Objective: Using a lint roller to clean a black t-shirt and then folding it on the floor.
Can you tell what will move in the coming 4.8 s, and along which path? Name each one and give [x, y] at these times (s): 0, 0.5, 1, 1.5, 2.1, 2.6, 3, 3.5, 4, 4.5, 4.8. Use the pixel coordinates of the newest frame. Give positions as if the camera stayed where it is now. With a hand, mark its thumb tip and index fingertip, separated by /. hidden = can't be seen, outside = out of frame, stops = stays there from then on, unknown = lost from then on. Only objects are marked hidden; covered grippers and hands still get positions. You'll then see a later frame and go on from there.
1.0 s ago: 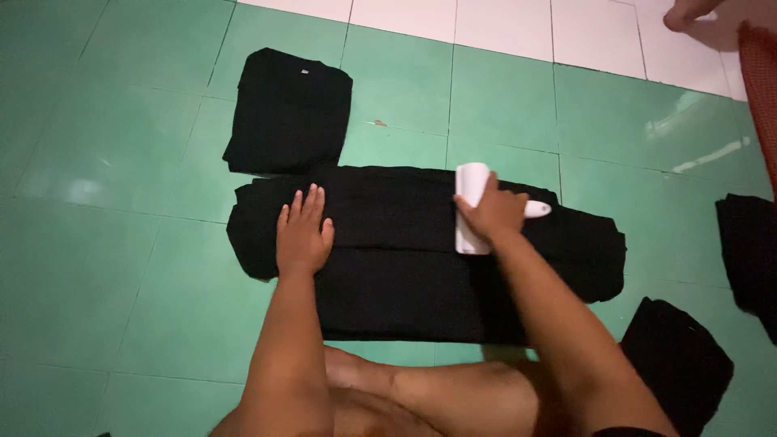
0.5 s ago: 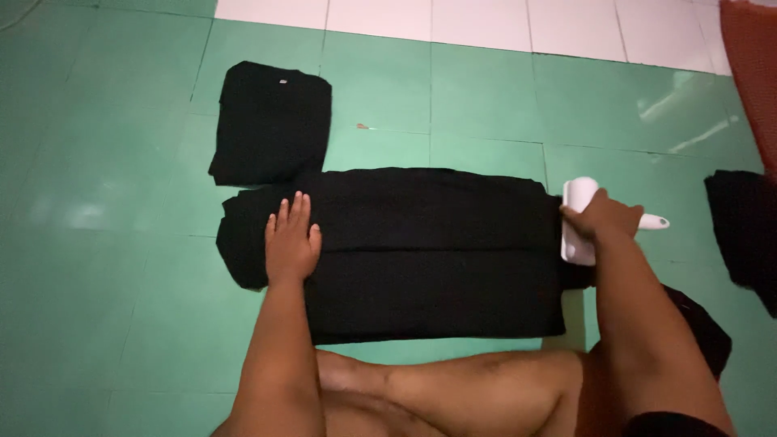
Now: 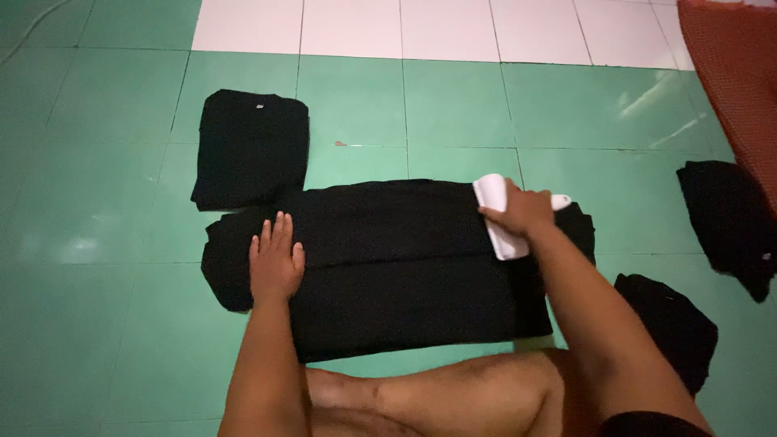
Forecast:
white lint roller: [505, 215] [537, 235] [445, 250] [417, 246] [414, 241] [404, 237] [334, 227] [257, 233] [391, 233] [254, 254] [281, 234]
left hand: [298, 246]/[289, 217] [297, 244]/[283, 218] [435, 301]/[417, 282] [418, 267]/[410, 259] [422, 267]/[413, 265] [388, 251]/[381, 241] [314, 241]/[310, 226] [237, 252]/[230, 236] [369, 242]/[368, 223] [236, 267]/[231, 253] [259, 253]/[257, 236]
right hand: [479, 208]/[508, 182] [533, 208]/[534, 218] [457, 231]/[449, 242] [436, 246]/[426, 242] [444, 240]/[432, 236] [437, 273]/[448, 242] stops

